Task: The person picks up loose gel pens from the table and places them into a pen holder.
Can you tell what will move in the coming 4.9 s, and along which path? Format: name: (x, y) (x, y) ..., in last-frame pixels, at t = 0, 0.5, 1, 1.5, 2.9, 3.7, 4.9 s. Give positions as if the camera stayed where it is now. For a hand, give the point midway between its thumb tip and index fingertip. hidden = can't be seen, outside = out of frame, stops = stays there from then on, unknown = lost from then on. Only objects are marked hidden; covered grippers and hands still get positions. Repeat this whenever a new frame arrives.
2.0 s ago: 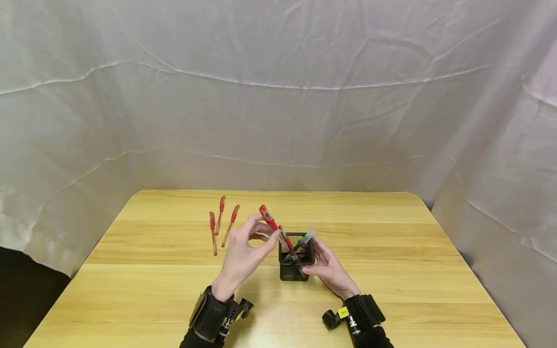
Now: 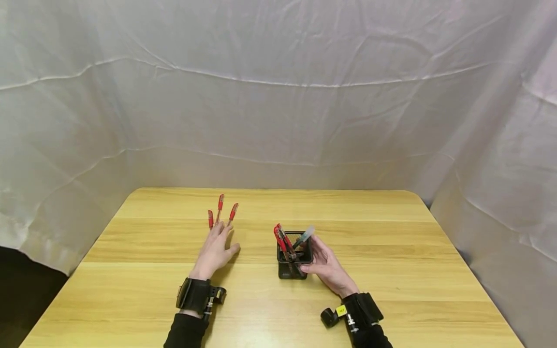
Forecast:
red gel pen: (230, 222) (230, 222) (230, 223) (240, 246) (237, 245) (242, 234) (251, 225)
left hand: (236, 234) (238, 236) (237, 238) (238, 248) (240, 250) (246, 237) (253, 228)

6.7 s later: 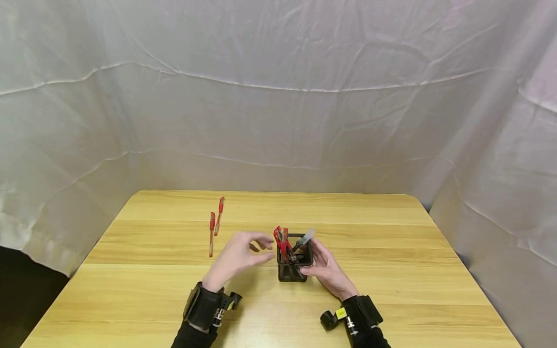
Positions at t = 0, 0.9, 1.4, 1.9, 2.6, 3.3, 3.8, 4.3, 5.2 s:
red gel pen: (219, 216) (219, 216) (219, 216) (221, 221) (220, 226) (222, 235) (229, 245) (230, 250) (231, 236)
left hand: (274, 248) (235, 243) (234, 243) (234, 244) (234, 244) (233, 244) (229, 250) (233, 250) (234, 235)

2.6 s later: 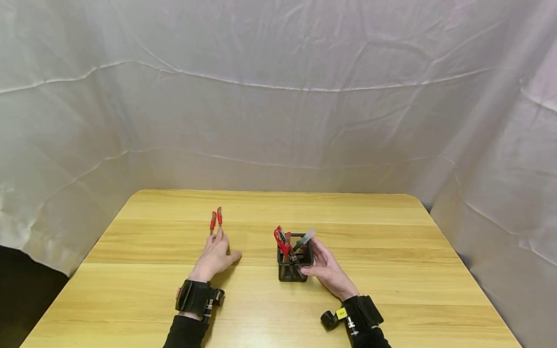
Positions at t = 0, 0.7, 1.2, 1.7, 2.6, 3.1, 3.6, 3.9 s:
red gel pen: (220, 226) (222, 235) (229, 245) (230, 250) (231, 236) (236, 223) (241, 215) (240, 213)
left hand: (234, 244) (234, 243) (230, 250) (234, 250) (235, 235) (239, 221) (243, 215) (242, 215)

